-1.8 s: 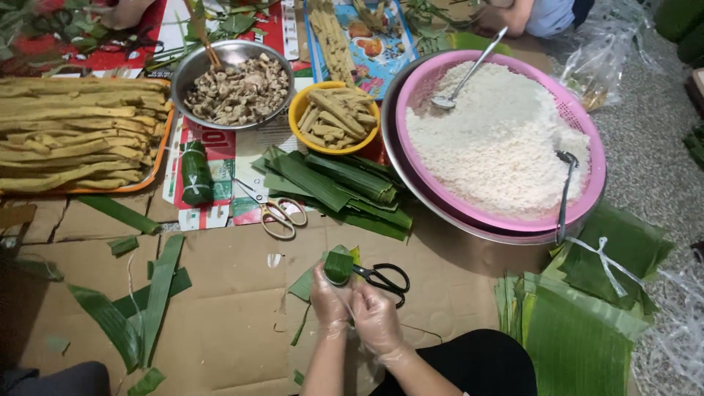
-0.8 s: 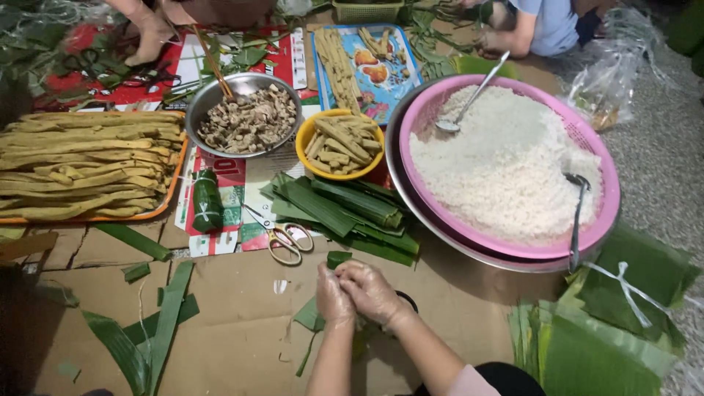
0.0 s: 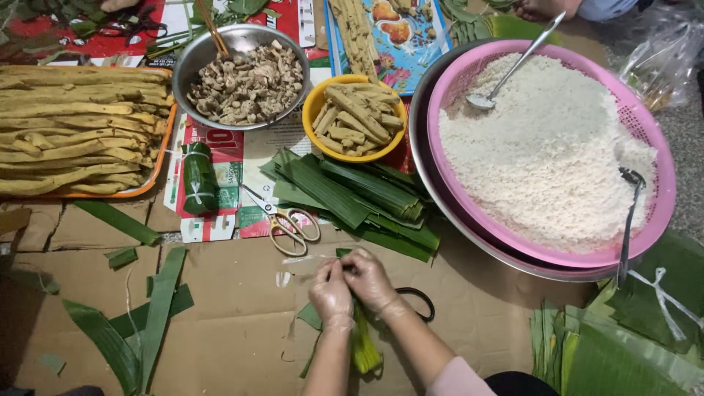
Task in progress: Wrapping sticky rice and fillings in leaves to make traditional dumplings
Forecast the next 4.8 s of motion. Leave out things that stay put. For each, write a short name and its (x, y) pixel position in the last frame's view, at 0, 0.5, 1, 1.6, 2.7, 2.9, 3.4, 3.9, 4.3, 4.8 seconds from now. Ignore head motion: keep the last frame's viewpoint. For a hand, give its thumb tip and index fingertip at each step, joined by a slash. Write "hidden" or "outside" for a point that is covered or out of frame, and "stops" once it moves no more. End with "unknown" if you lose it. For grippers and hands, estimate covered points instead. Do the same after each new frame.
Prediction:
leaf-wrapped sticky rice roll: (360, 323) (356, 325) (364, 329) (362, 325) (353, 308) (353, 308) (350, 308) (354, 316) stops
left hand: (337, 266)/(339, 262) (342, 258)/(344, 248) (350, 280)/(348, 273) (349, 271)/(351, 274) (345, 273)/(338, 276) stops
right hand: (343, 272)/(341, 266) (342, 271)/(344, 270) (349, 262)/(350, 262) (348, 284)/(349, 260) (355, 277)/(364, 285) (362, 270)/(359, 271) (350, 264)/(356, 268) (361, 256)/(362, 262) (351, 285)/(356, 277) (348, 273)/(345, 269)

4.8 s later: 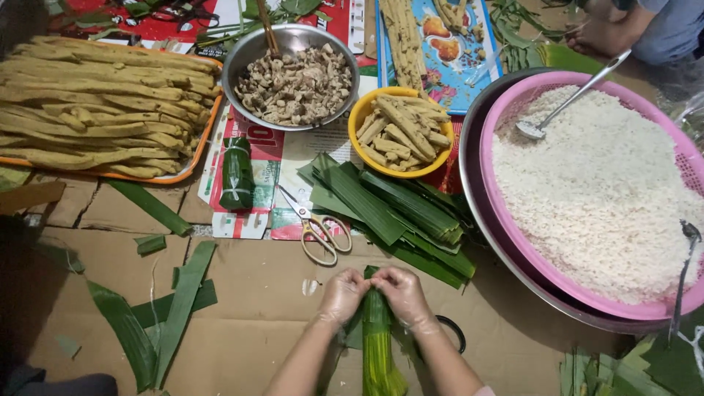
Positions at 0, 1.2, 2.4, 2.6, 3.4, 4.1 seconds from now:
white tying string: (373, 284) (375, 292) (385, 305) (385, 305) (380, 285) (373, 267)
left hand: (369, 286)/(362, 289) (369, 289)/(374, 282) (369, 283)/(372, 280) (367, 285)/(369, 282) (364, 281)/(363, 278) (349, 286)/(348, 279)
right hand: (376, 283)/(373, 279) (379, 291)/(380, 285) (382, 285)/(373, 281) (381, 285)/(370, 277) (385, 293)/(380, 288) (399, 336)/(394, 339)

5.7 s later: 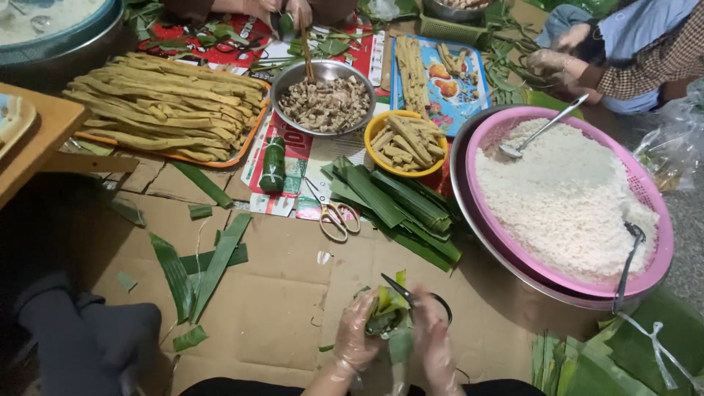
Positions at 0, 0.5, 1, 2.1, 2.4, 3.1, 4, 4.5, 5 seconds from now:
leaf-wrapped sticky rice roll: (385, 311) (380, 334) (378, 329) (363, 348) (362, 349) (369, 356) (378, 335) (376, 314) (376, 318)
black scissors: (410, 297) (412, 307) (420, 289) (419, 338) (420, 337) (413, 344) (410, 298) (407, 303) (407, 303)
left hand: (381, 331)/(380, 291) (396, 345)/(385, 309) (364, 323)/(379, 309) (376, 337)/(374, 328) (377, 339)/(375, 330) (386, 351)/(390, 335) (393, 335)/(393, 328) (374, 340)/(372, 285) (378, 334)/(366, 280)
right hand: (439, 328)/(410, 292) (428, 319)/(430, 318) (424, 315)/(434, 305) (423, 389)/(432, 335) (420, 382)/(442, 342) (404, 389)/(429, 343) (424, 316)/(425, 307) (367, 342)/(370, 304) (370, 326)/(376, 291)

